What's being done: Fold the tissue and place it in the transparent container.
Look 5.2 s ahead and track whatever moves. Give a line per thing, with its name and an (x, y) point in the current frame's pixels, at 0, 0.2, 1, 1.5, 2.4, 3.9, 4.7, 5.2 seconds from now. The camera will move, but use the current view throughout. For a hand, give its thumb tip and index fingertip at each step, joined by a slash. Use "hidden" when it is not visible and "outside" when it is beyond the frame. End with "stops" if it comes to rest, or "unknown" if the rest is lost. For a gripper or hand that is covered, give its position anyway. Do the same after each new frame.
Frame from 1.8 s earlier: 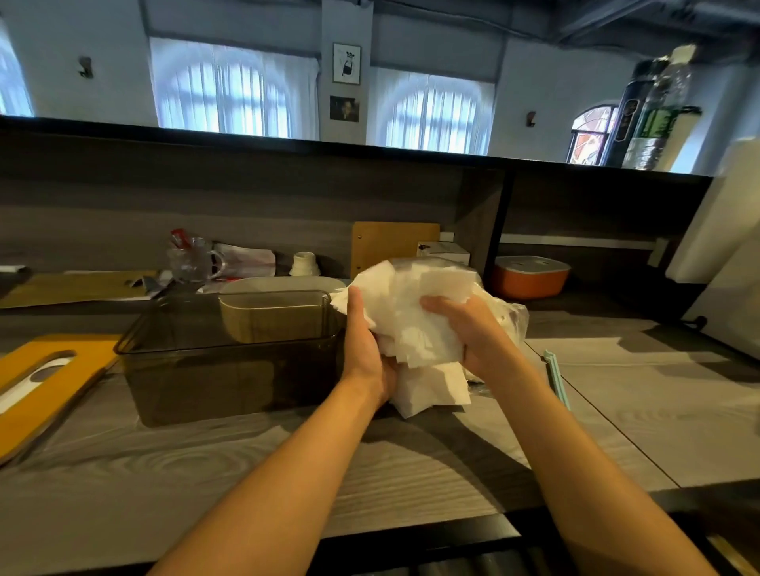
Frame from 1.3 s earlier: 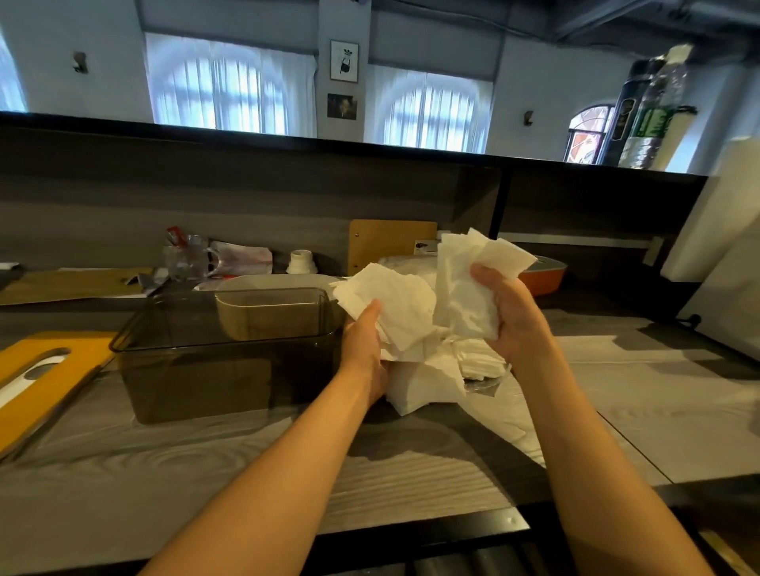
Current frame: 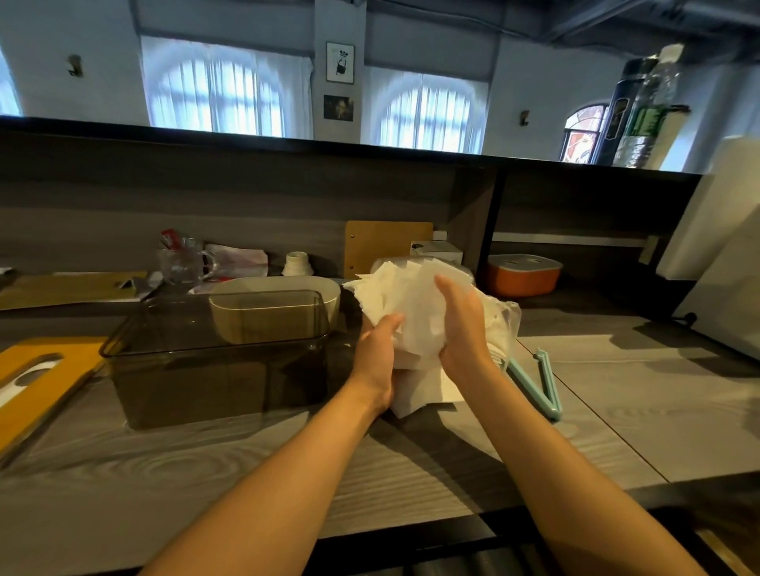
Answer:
stack of white tissues: (410, 309) (410, 312) (404, 301) (422, 306) (415, 311) (439, 344) (416, 305) (408, 317)
left hand: (406, 312)/(403, 303) (418, 311)/(408, 303) (412, 303)/(397, 289) (409, 296)/(405, 284) (402, 315)/(407, 309) (434, 346)/(430, 311) (392, 301)/(393, 306) (400, 311)/(388, 308)
right hand: (438, 277)/(450, 273) (444, 288)/(448, 273) (424, 283)/(419, 271) (426, 290)/(439, 272) (465, 276)/(460, 284) (467, 264)/(442, 285) (457, 267)/(445, 266) (431, 289)/(422, 289)

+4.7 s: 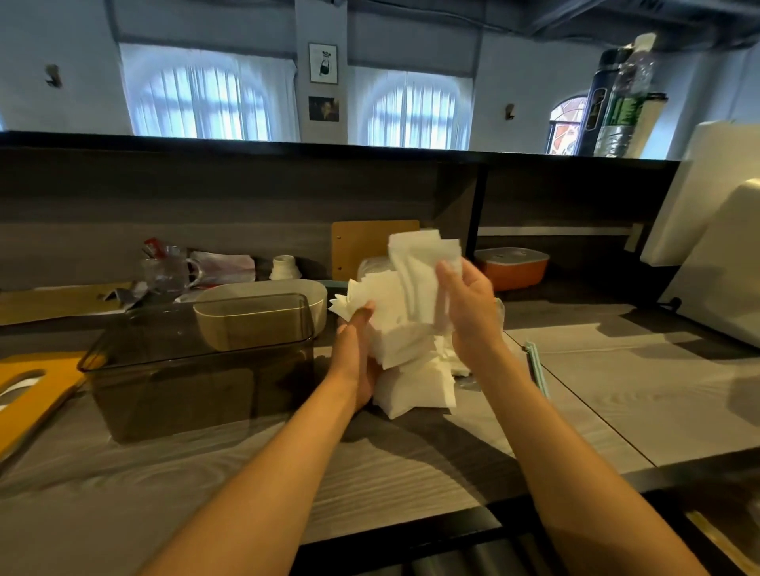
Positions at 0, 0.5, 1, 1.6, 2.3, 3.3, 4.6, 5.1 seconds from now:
stack of white tissues: (401, 303) (395, 315) (397, 321) (385, 305) (379, 310) (376, 317) (392, 311) (396, 319)
left hand: (378, 300)/(380, 305) (386, 310)/(375, 307) (396, 302)/(387, 297) (370, 301)/(385, 294) (373, 302)/(363, 309) (387, 308)/(375, 311) (366, 293)/(359, 302) (407, 307)/(405, 310)
right hand: (440, 263)/(428, 263) (416, 286)/(408, 287) (409, 287)/(401, 286) (431, 261)/(411, 274) (454, 273)/(447, 286) (401, 301)/(390, 298) (410, 293)/(403, 304) (400, 286)/(411, 302)

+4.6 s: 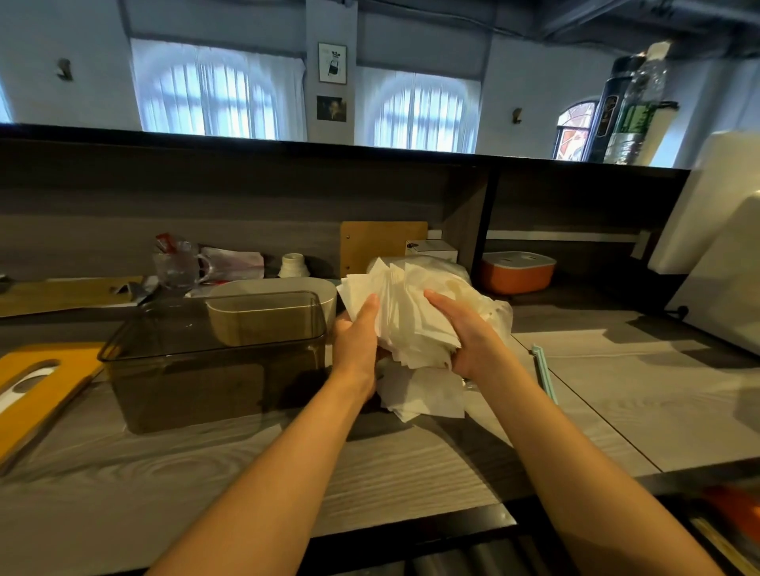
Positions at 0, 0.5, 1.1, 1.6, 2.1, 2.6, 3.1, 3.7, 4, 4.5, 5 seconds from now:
stack of white tissues: (401, 311) (406, 320) (393, 313) (401, 303) (406, 308) (409, 311) (407, 307) (413, 293) (411, 306) (396, 300) (401, 296)
left hand: (377, 293)/(369, 302) (418, 308)/(415, 311) (402, 300)/(394, 302) (364, 299)/(374, 302) (386, 303)/(373, 306) (375, 298)/(369, 300) (389, 296)/(373, 290) (373, 294)/(361, 285) (399, 296)/(390, 298) (386, 298)/(360, 290) (379, 293)/(354, 285)
right hand: (420, 294)/(413, 304) (411, 287)/(420, 303) (405, 286)/(403, 288) (428, 291)/(410, 294) (427, 296)/(412, 302) (436, 280)/(401, 303) (431, 285)/(403, 302) (476, 270)/(452, 271) (440, 287)/(430, 295) (431, 288)/(411, 300) (456, 283)/(444, 297)

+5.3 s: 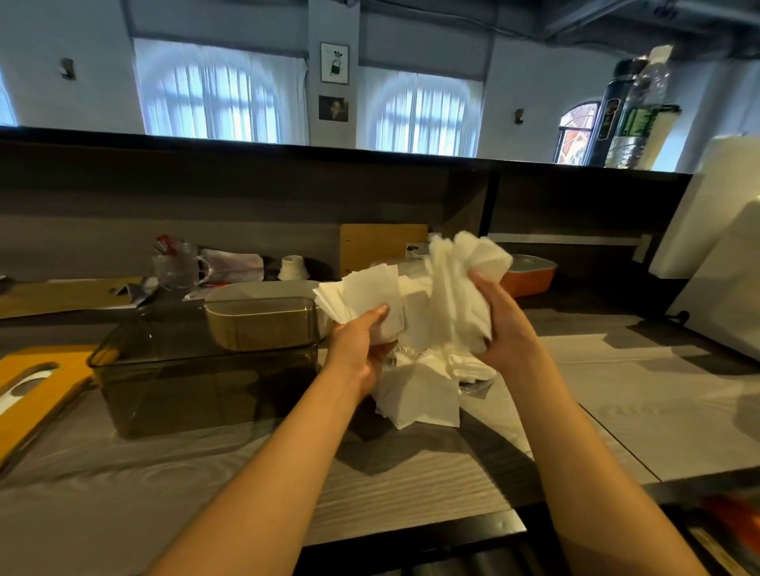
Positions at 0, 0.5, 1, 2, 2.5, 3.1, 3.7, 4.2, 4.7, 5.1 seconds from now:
stack of white tissues: (418, 299) (404, 310) (405, 306) (415, 316) (428, 328) (413, 314) (412, 342) (369, 405) (378, 402) (373, 415)
left hand: (388, 309)/(381, 304) (378, 305)/(363, 299) (365, 300)/(393, 303) (364, 301)/(378, 302) (368, 293)/(407, 311) (435, 324)/(410, 315) (407, 355)/(377, 311) (353, 412)/(331, 367) (351, 385)/(329, 350) (318, 373)/(327, 364)
right hand: (466, 276)/(445, 275) (433, 301)/(423, 310) (418, 289)/(421, 286) (426, 303)/(427, 310) (428, 314)/(425, 314) (426, 283)/(429, 297) (427, 337)/(424, 310) (380, 428)/(385, 364) (380, 388)/(401, 336) (403, 363)/(398, 363)

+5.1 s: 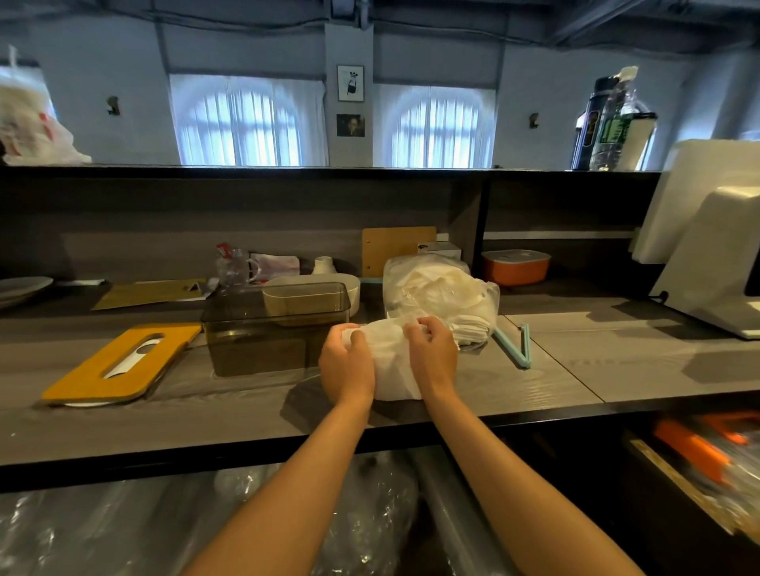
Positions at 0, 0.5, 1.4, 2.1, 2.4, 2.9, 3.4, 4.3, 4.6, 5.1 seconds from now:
stack of white tissues: (391, 359) (395, 358) (404, 361) (398, 359) (397, 360) (391, 361) (390, 350) (396, 361) (387, 353) (374, 361)
left hand: (352, 328)/(357, 324) (362, 318)/(367, 321) (384, 318)/(379, 332) (373, 310)/(380, 326) (396, 369)/(370, 316) (388, 360)/(366, 312) (379, 342)/(368, 320) (391, 364)/(374, 304) (384, 356)/(356, 303) (348, 323)/(348, 317)
right hand: (412, 322)/(408, 322) (413, 316)/(408, 322) (465, 291)/(459, 292) (420, 346)/(412, 343) (420, 348)/(413, 345) (393, 326)/(391, 320) (427, 274)/(415, 274) (432, 286)/(427, 288) (437, 283)/(405, 304) (392, 317)/(401, 317)

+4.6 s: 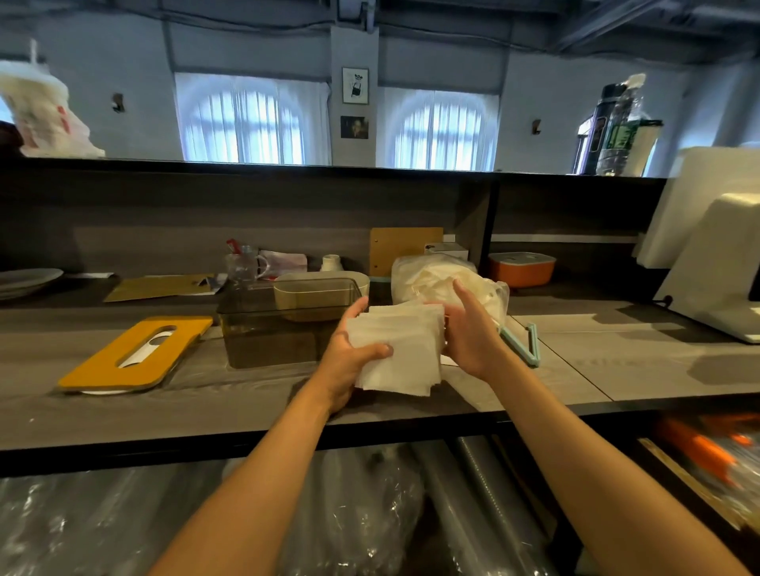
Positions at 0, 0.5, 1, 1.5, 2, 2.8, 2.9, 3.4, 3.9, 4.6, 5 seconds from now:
stack of white tissues: (400, 348) (386, 356) (385, 354) (387, 360) (387, 360) (380, 372) (381, 375) (377, 373) (375, 364) (388, 341) (378, 338)
left hand: (398, 350)/(369, 298) (362, 318)/(361, 312) (363, 310)/(368, 310) (352, 327)/(363, 329) (355, 327)/(357, 321) (405, 374)/(387, 350) (405, 385)/(398, 355) (397, 381)/(389, 354) (388, 372)/(376, 352) (397, 311)/(395, 329) (369, 313)/(372, 320)
right hand: (450, 280)/(417, 300) (405, 313)/(413, 314) (400, 315)/(402, 309) (404, 324)/(396, 314) (404, 331)/(400, 320) (429, 309)/(396, 322) (427, 309)/(393, 322) (399, 322)/(391, 325) (400, 318)/(390, 325) (412, 310)/(391, 310) (369, 347)/(378, 320)

